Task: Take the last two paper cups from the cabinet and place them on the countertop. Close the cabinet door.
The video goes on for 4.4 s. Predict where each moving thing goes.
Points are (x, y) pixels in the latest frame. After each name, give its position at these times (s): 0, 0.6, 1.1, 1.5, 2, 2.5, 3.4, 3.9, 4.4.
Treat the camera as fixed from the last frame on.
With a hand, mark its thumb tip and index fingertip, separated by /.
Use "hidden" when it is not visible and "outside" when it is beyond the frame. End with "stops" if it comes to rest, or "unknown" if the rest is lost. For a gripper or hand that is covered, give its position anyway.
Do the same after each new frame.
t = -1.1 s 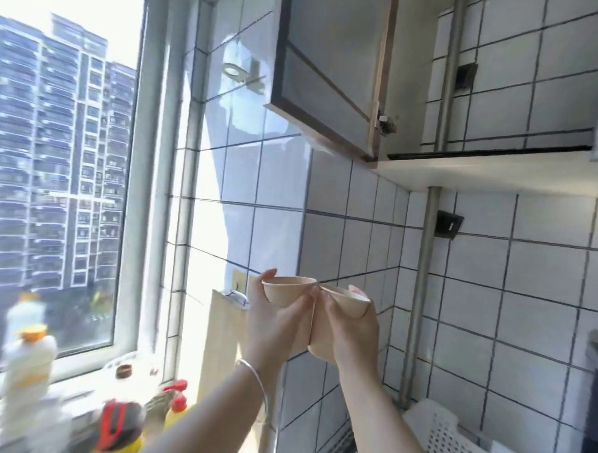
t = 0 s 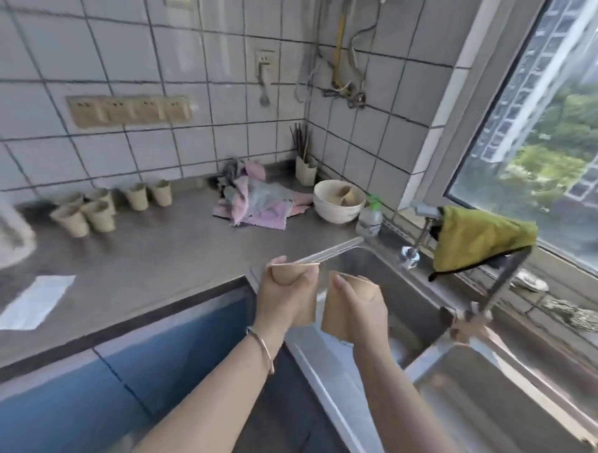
brown paper cup: (296, 291) (133, 232) (127, 203) (132, 194) (137, 205) (138, 205) (138, 205) hidden hidden
brown paper cup: (347, 305) (181, 229) (162, 199) (161, 191) (163, 199) (162, 201) (162, 201) hidden hidden
left hand: (321, 270)/(291, 256) (147, 213)/(129, 213) (138, 189)/(129, 199) (145, 189)/(134, 194) (152, 211)/(133, 201) (153, 222)/(128, 219) (228, 212)/(228, 206) (360, 283)/(368, 277) unknown
right hand: (331, 276)/(345, 276) (163, 209)/(182, 219) (149, 184)/(165, 194) (146, 194)/(159, 189) (154, 206)/(166, 196) (163, 217)/(178, 211) (240, 213)/(254, 214) (379, 296)/(396, 304) unknown

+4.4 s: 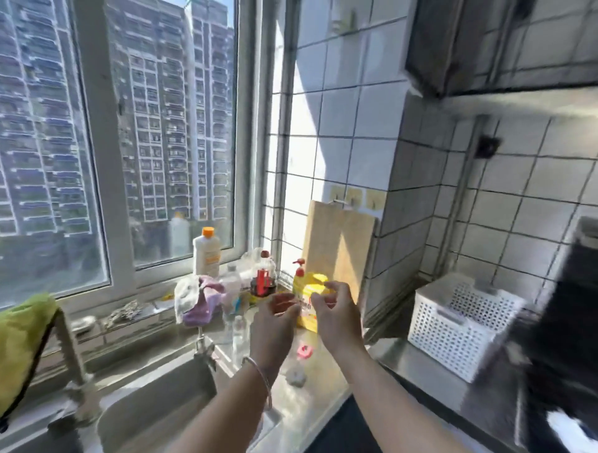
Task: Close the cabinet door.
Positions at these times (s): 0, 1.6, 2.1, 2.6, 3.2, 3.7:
blue cabinet door: (432, 42) outside outside outside (537, 4) (535, 11)
right hand: (316, 292)/(322, 282) (393, 72)/(410, 63) (435, 65)/(453, 62) (544, 68)/(559, 74) (590, 84)/outside (587, 104)/(596, 91)

